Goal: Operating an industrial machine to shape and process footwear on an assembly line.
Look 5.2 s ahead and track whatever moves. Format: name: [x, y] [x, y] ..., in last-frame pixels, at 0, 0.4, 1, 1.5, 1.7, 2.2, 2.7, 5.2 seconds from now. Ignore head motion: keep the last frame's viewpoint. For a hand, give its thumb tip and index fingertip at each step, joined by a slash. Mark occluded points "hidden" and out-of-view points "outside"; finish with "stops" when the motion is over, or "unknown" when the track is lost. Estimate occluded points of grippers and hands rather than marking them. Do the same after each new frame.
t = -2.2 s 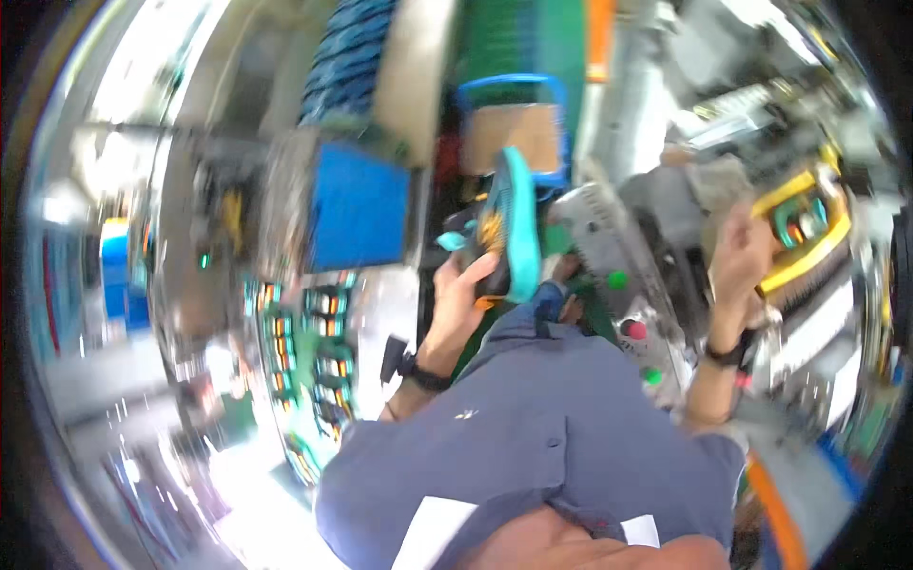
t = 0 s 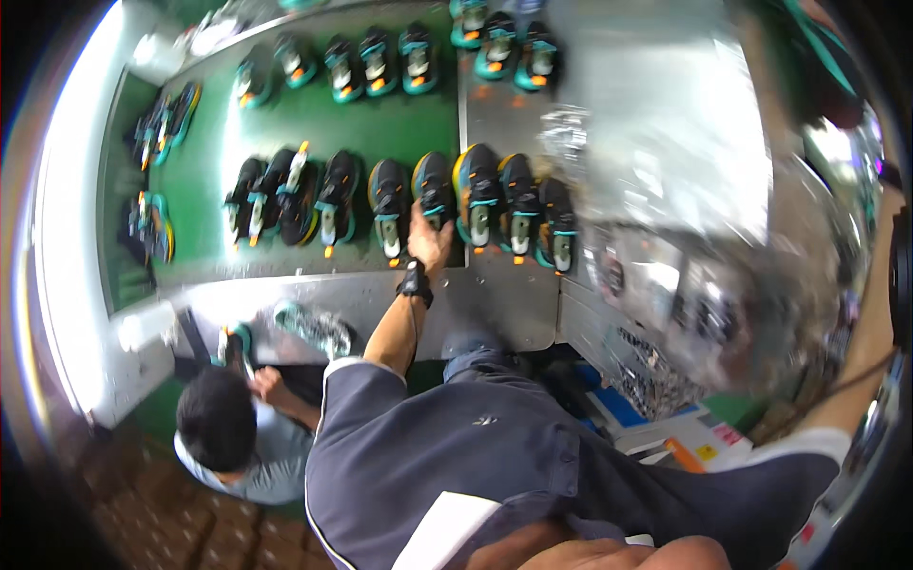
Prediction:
black and teal sneaker: [612, 550] [612, 550] [612, 550] [581, 569] [587, 553] [602, 562] [622, 474] [422, 70]
black and teal sneaker: hidden hidden [629, 562] outside outside [574, 560] [586, 547] hidden
left hand: [445, 227]/[415, 204] [526, 305]/[524, 275] [620, 562]/[629, 551] [572, 566]/[577, 554] [575, 550]/[590, 540] [601, 556]/[602, 546] [613, 498]/[619, 484] [449, 212]/[440, 187]

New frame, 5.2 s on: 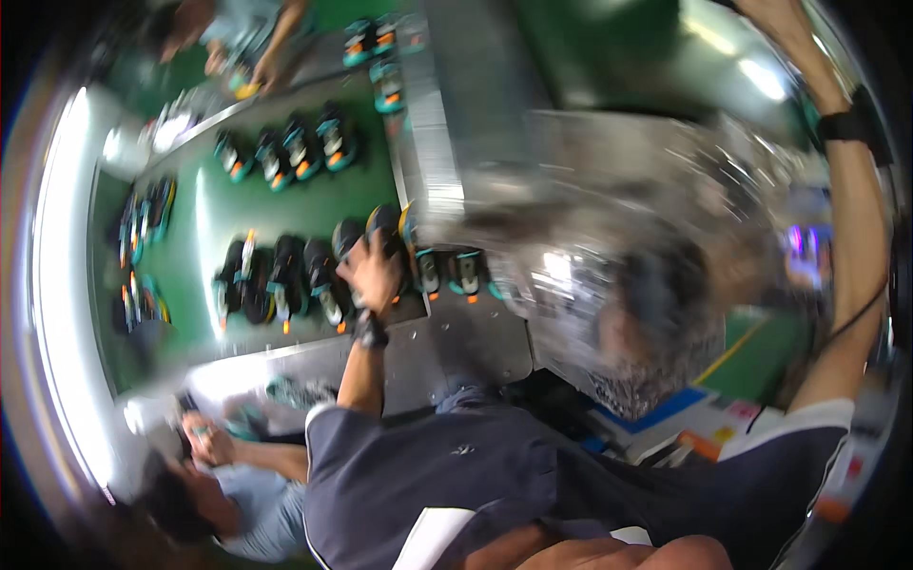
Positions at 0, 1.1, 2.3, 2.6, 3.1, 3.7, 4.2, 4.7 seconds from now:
black and teal sneaker: hidden outside [679, 547] [665, 519] [611, 523] [454, 292] [373, 122] hidden
black and teal sneaker: hidden outside [614, 550] [628, 556] stops
black, teal and yellow sneaker: hidden hidden hidden hidden hidden [818, 108] [791, 76] [819, 104]
left hand: [394, 257]/[379, 236] outside/[617, 569] [654, 520]/[661, 506] [629, 494]/[630, 481] [580, 488]/[572, 474] [430, 280]/[424, 271] [392, 130]/[373, 120] [455, 277]/[454, 271]
right hand: [748, 19]/outside outside [627, 554]/[623, 560] [631, 541]/[632, 542] [592, 485]/[594, 484] [827, 295]/[837, 282] [814, 103]/[819, 101] [809, 123]/[837, 96]

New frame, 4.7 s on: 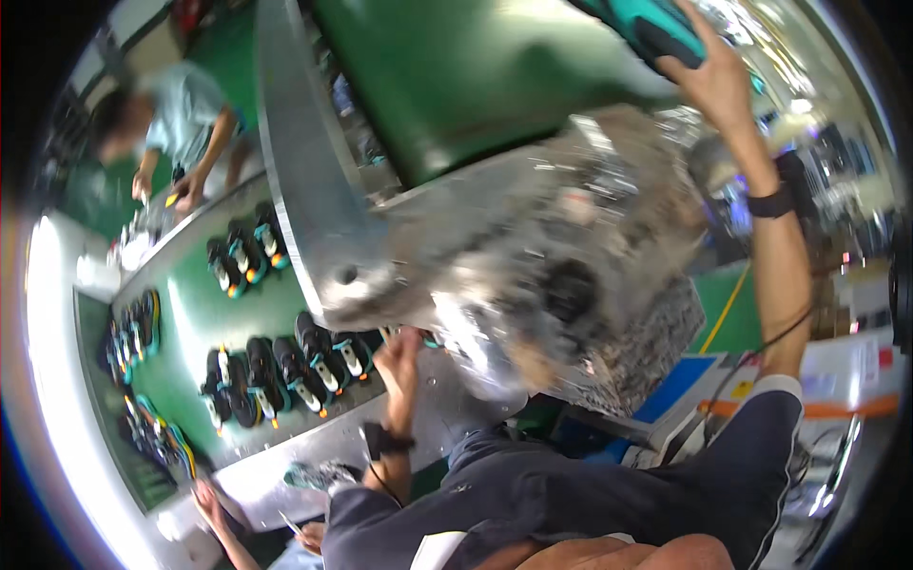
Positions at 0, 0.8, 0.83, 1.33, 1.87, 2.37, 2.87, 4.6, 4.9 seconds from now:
black and teal sneaker: [698, 522] [698, 522] [698, 522] [698, 522] [690, 543] [696, 469] [632, 490] [355, 329] hidden
black, teal and yellow sneaker: [649, 28] [717, 527] [719, 539] outside outside [681, 533] [695, 542] stops
black, teal and yellow sneaker: hidden hidden hidden hidden hidden hidden hidden [699, 85] [759, 324]
left hand: [408, 342]/[406, 337] [709, 515]/[714, 505] [707, 525]/[714, 512] [678, 568]/[680, 558] [691, 544]/[689, 541] [698, 486]/[697, 470] [631, 504]/[622, 495] [386, 364]/[362, 351] [563, 426]/[570, 409]
right hand: [662, 53]/[680, 6] [696, 558]/[720, 531] [695, 564]/[715, 538] outside outside [695, 531]/[693, 540] [626, 493]/[629, 489] [670, 68]/[673, 8] unknown

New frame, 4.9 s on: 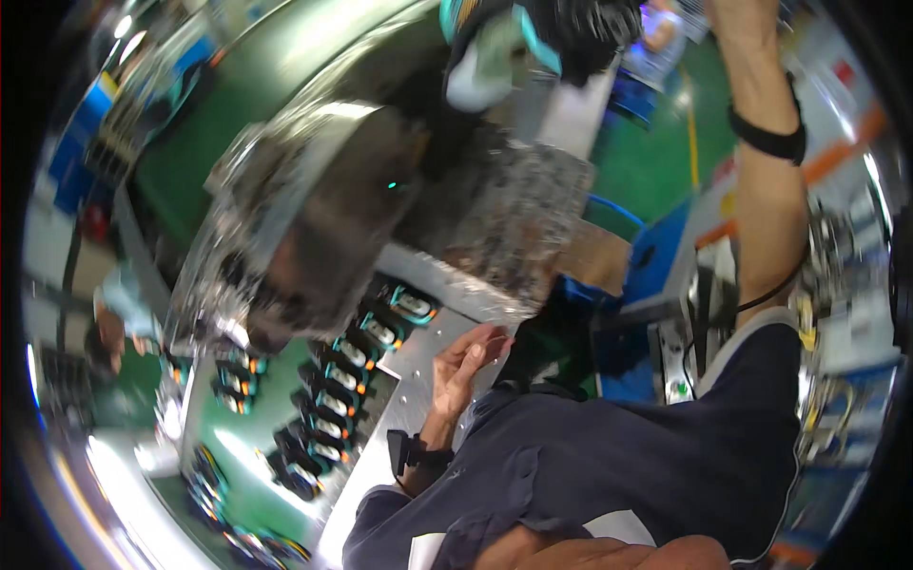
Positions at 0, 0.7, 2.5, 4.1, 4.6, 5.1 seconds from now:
black, teal and yellow sneaker: [782, 364] [782, 364] [700, 362] [324, 364] [324, 361] [337, 368]
black, teal and yellow sneaker: [553, 98] [701, 364] [760, 381] stops
black and teal sneaker: hidden hidden hidden [221, 62] [259, 34] [307, 6]
left hand: [479, 346]/[489, 326] [770, 423]/[773, 395] [681, 384]/[679, 369] [357, 376]/[339, 387] [349, 354]/[332, 350] [351, 365]/[333, 360]

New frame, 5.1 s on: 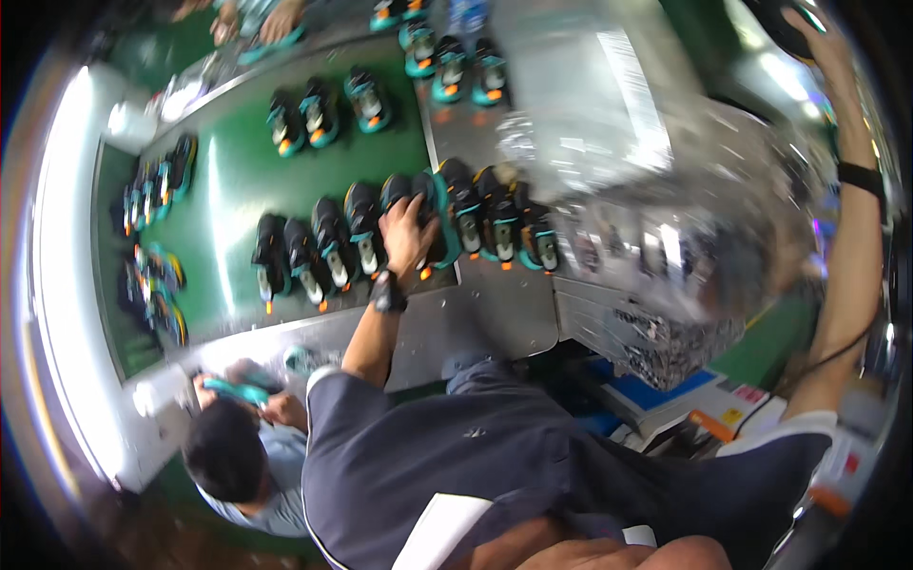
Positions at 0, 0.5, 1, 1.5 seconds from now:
black, teal and yellow sneaker: [434, 218] [597, 382] hidden hidden
black and teal sneaker: [785, 26] [737, 427] [643, 526] outside
left hand: [433, 220]/[420, 198] [684, 421]/[688, 410] [641, 546]/[652, 531] [626, 541]/[637, 529]

